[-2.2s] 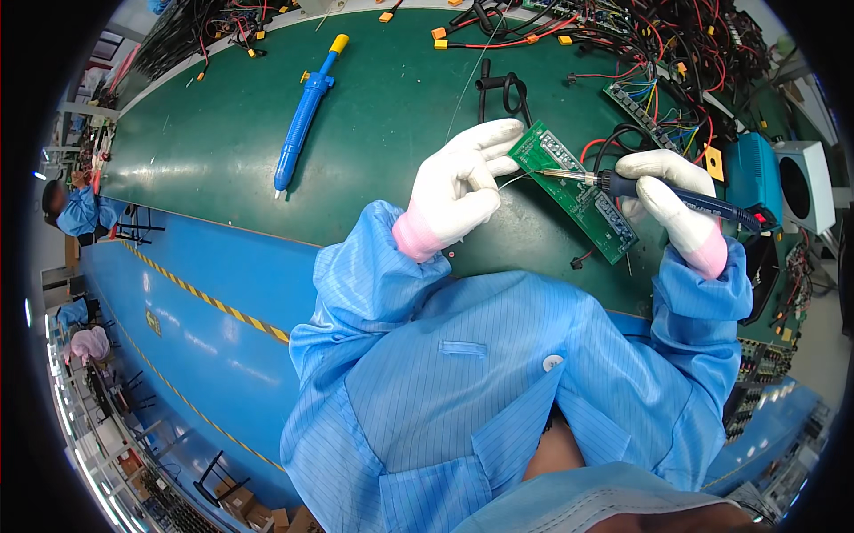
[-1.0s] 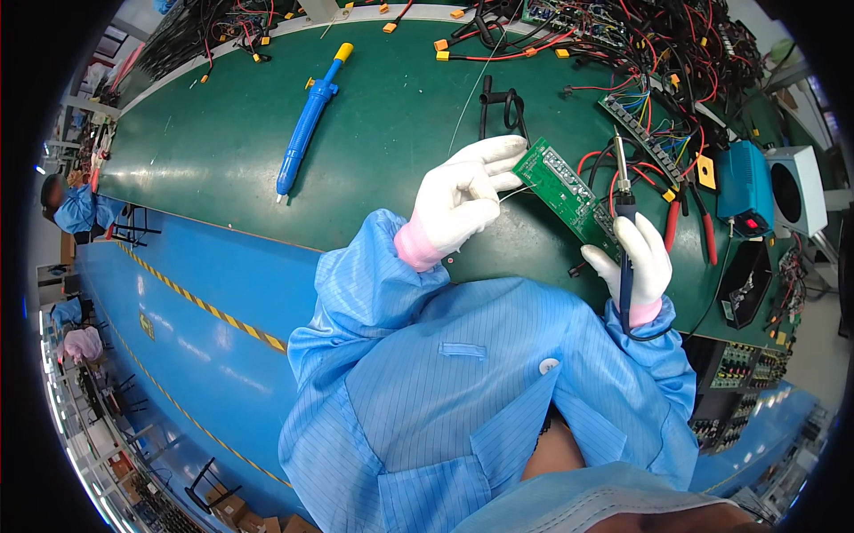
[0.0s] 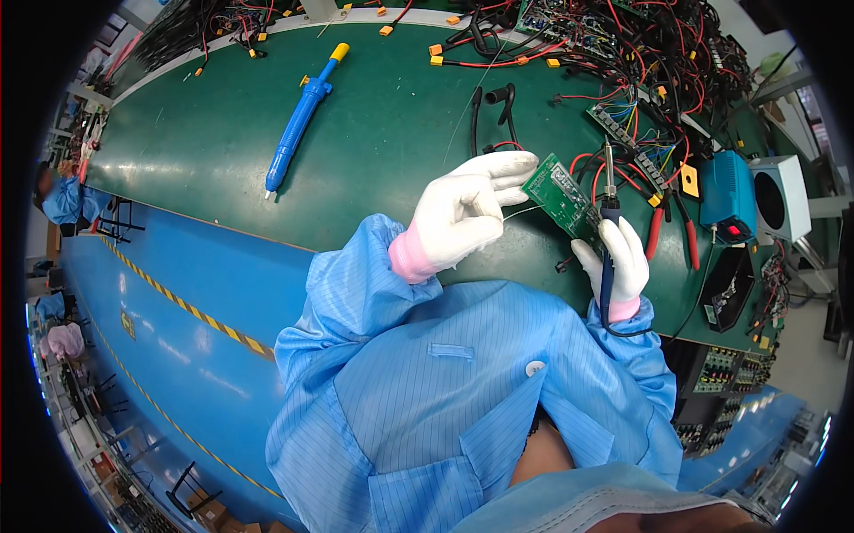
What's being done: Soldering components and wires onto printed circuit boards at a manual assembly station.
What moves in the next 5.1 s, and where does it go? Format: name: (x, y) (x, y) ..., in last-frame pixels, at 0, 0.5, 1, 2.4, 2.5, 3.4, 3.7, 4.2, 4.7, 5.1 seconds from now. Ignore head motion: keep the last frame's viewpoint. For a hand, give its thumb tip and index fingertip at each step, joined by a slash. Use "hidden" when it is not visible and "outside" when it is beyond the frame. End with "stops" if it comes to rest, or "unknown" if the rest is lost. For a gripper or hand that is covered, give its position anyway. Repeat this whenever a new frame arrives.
soldering iron with dark blue handle: (610, 224) (613, 226) (634, 245) (641, 246) (642, 245) (640, 239) (645, 235) stops
long green circuit board with wires: (567, 203) (569, 205) (560, 215) (548, 221) (556, 223) (551, 208) (548, 206) stops
thin solder wire: (454, 133) (453, 136) (477, 125) (402, 84) stops
left hand: (501, 231)/(488, 236) (502, 235)/(491, 235) (474, 223)/(471, 225) (469, 216)/(504, 156) (487, 219)/(524, 163) (487, 212)/(509, 145) (484, 213)/(500, 143) (482, 212)/(498, 145) (475, 205)/(494, 150) (482, 207)/(497, 149)
right hand: (579, 244)/(602, 222) (580, 245)/(606, 221) (596, 261)/(632, 239) (603, 256)/(643, 241) (603, 256)/(644, 241) (594, 259)/(637, 237) (592, 258)/(644, 234) (594, 256)/(651, 234) (588, 258)/(643, 238) (597, 257)/(653, 236)

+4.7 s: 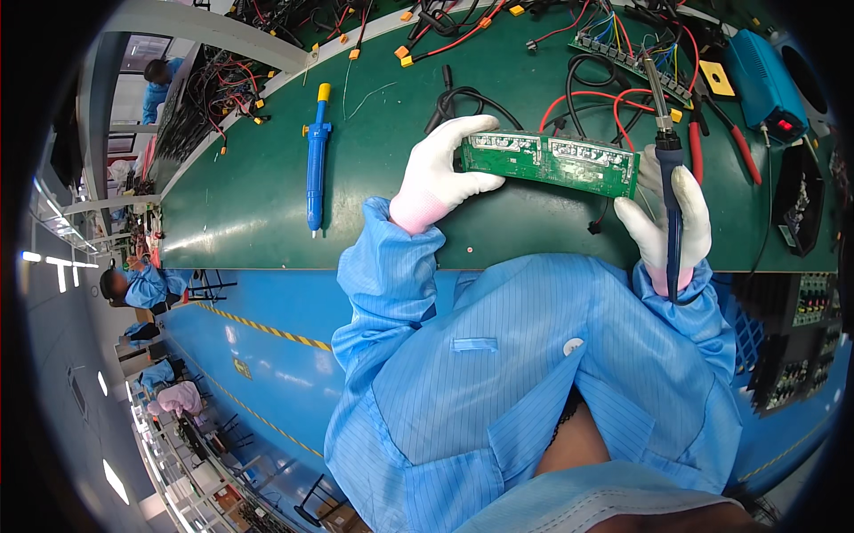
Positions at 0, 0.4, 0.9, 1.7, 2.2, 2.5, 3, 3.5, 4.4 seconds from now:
soldering iron with dark blue handle: (670, 163) (672, 158) (655, 144) (656, 142) (657, 141) (654, 140) (655, 142) (657, 168) (658, 221)
left hand: (491, 184)/(488, 124) (494, 185)/(488, 123) (512, 189)/(495, 122) (503, 185)/(492, 118) (505, 185)/(490, 118) (507, 187)/(488, 120) (507, 193)/(487, 123) (511, 192)/(491, 123) (508, 191)/(512, 131)
right hand: (618, 205)/(665, 166) (625, 202)/(672, 161) (632, 172)/(650, 134) unknown

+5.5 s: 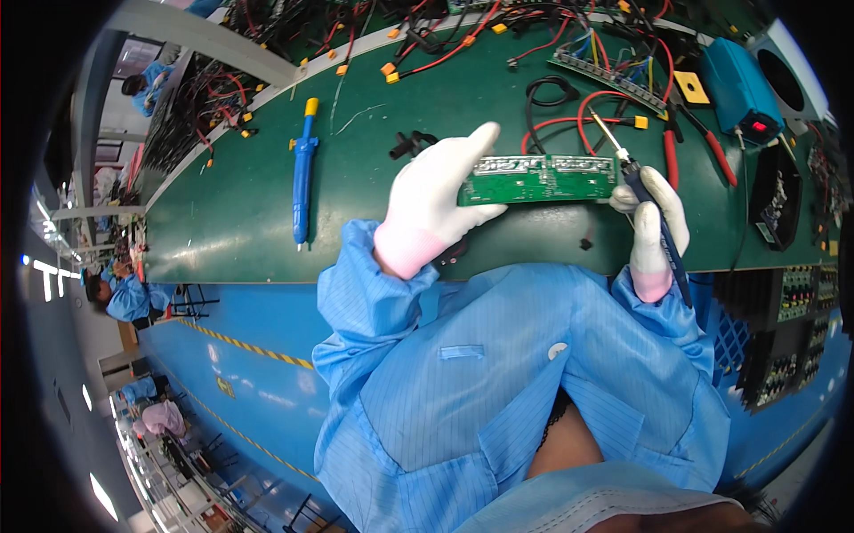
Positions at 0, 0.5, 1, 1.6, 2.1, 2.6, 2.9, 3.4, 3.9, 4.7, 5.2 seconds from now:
soldering iron with dark blue handle: (640, 193) (629, 185) (687, 177) (775, 131) (681, 95) (664, 92) (682, 104) (676, 104) (673, 97) (746, 66) (741, 78)
long green circuit board with wires: (542, 179) (539, 173) (553, 176) (435, 74) (529, 145) (527, 171) (532, 165) (528, 154) (519, 156) (404, 51) (432, 63)
left hand: (485, 206)/(493, 136) (500, 209)/(461, 107) (539, 182)/(557, 116) (443, 71)/(420, 34) (529, 167)/(538, 115) (466, 195)/(469, 162) (466, 185)/(475, 161) (468, 178)/(474, 152) (470, 177)/(470, 153) (466, 139)/(470, 116) (519, 123)/(536, 101)
right hand: (643, 205)/(640, 167) (635, 201)/(635, 165) (680, 191)/(685, 151) (764, 168)/(767, 117) (667, 123)/(677, 82) (661, 141)/(674, 100) (687, 156)/(700, 115) (663, 139)/(697, 107) (655, 132)/(694, 98) (725, 50)/(718, 56) (541, 121)/(536, 118)

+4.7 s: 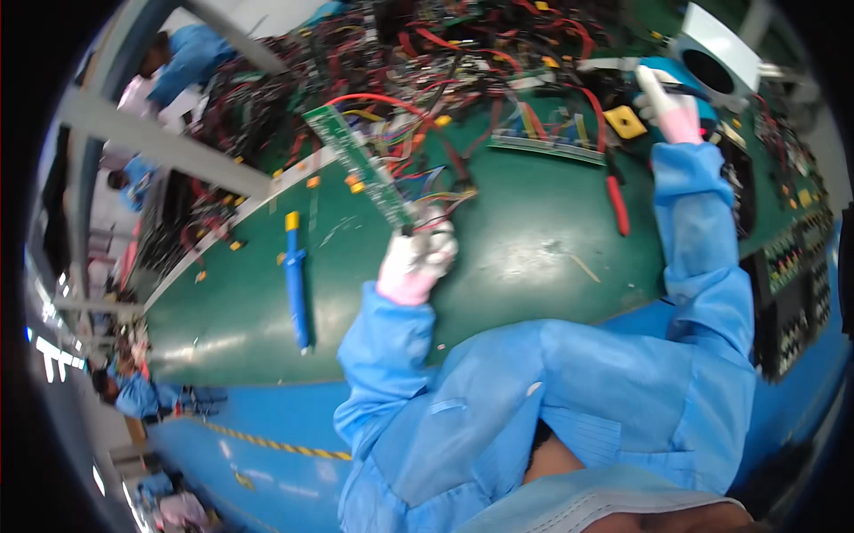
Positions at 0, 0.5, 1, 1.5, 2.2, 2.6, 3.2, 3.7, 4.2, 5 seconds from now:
soldering iron with dark blue handle: (660, 83) (657, 99) (657, 99) (657, 99) (657, 99) (657, 99) (657, 99) (666, 111) (570, 206) (569, 213)
long green circuit board with wires: (360, 167) (385, 179) (430, 208) (456, 226) (472, 220) (484, 219) (476, 202) (473, 213) (477, 220) (478, 221)
left hand: (428, 237)/(427, 215) (468, 215)/(480, 189) (470, 234)/(465, 226) (377, 236)/(402, 214) (429, 235)/(403, 197) (469, 229)/(473, 199) (466, 199)/(471, 177) (463, 206)/(474, 195) (466, 209)/(480, 200) (468, 210)/(479, 200)
right hand: (641, 71)/(637, 77) (484, 213)/(481, 207) (490, 208)/(474, 193) (508, 212)/(493, 200) (503, 185)/(499, 197) (520, 173)/(513, 203) (679, 96)/(666, 97) (679, 124)/(670, 110) (597, 202)/(580, 185) (592, 208)/(580, 191)

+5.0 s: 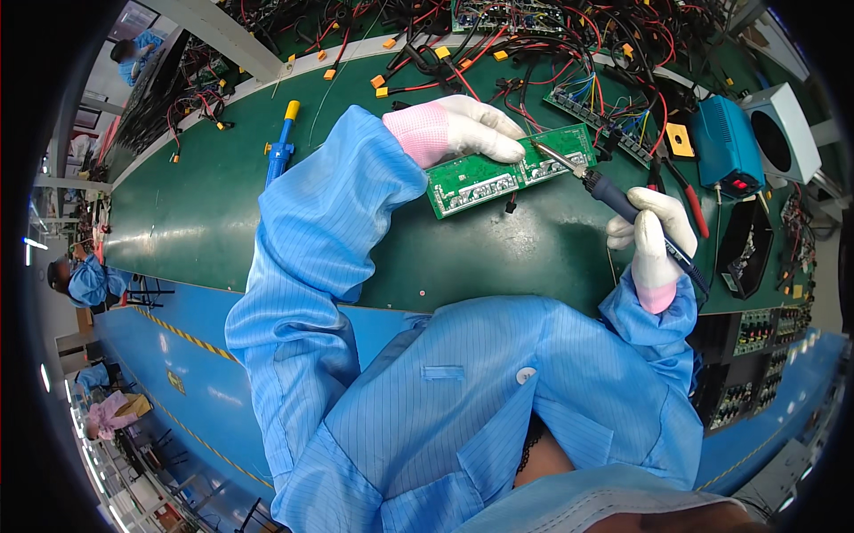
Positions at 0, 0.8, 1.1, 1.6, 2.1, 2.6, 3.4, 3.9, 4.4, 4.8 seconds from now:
soldering iron with dark blue handle: (621, 203) (620, 208) (619, 210) (614, 213) (673, 200) (678, 202) (665, 194) stops
long green circuit board with wires: (514, 171) (514, 172) (513, 174) (513, 174) (513, 191) (513, 213) (501, 217) (504, 222) (502, 215) (463, 234)
left hand: (512, 155)/(520, 149) (513, 162)/(519, 147) (512, 164)/(517, 145) (512, 168)/(518, 147) (512, 195)/(521, 171) (488, 248)/(509, 203) (444, 244)/(442, 217) (442, 248)/(440, 223) (442, 244)/(440, 217) (405, 253)/(403, 228)
right hand: (643, 208)/(634, 185) (637, 217)/(631, 194) (640, 218)/(632, 193) (630, 226)/(628, 205) (686, 247)/(688, 211) (689, 249)/(694, 209) (677, 249)/(680, 208) (676, 248)/(679, 209) (677, 247)/(679, 210) (672, 256)/(674, 210)

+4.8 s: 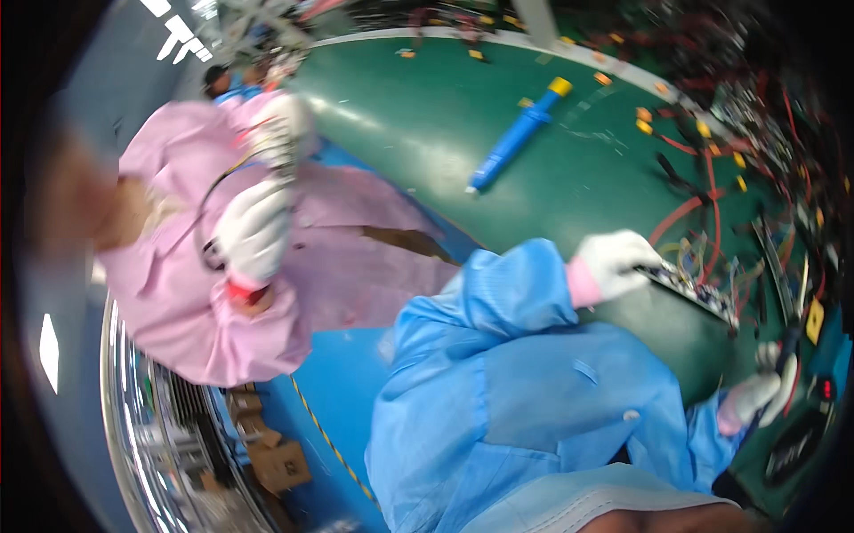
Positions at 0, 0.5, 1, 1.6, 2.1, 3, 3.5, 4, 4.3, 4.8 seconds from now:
soldering iron with dark blue handle: (790, 340) (793, 324) (789, 335) (748, 352) (729, 305) (790, 353) (784, 342) (736, 288) (680, 255) (669, 222)
long green circuit board with wires: (691, 293) (667, 292) (663, 307) (665, 308) (681, 309) (698, 341) stops
small green circuit board with wires: (283, 157) (283, 157) (283, 157) (283, 157) (283, 157) (501, 147) (555, 204) (604, 281) (619, 288) (632, 264)
left hand: (640, 278)/(655, 262) (615, 276)/(630, 257) (609, 292)/(625, 268) (600, 292)/(609, 259) (556, 286)/(564, 264) (483, 167)/(480, 149) (510, 209)/(495, 161) (579, 263)/(594, 225) (594, 269)/(614, 244) (614, 250)/(612, 253)
right hand: (774, 382)/(788, 354) (784, 364)/(798, 331) (775, 377)/(790, 345) (734, 363)/(747, 337) (712, 331)/(726, 296) (729, 372)/(760, 367) (724, 360)/(765, 356) (663, 335)/(712, 306) (632, 301)/(655, 274) (645, 274)/(653, 236)

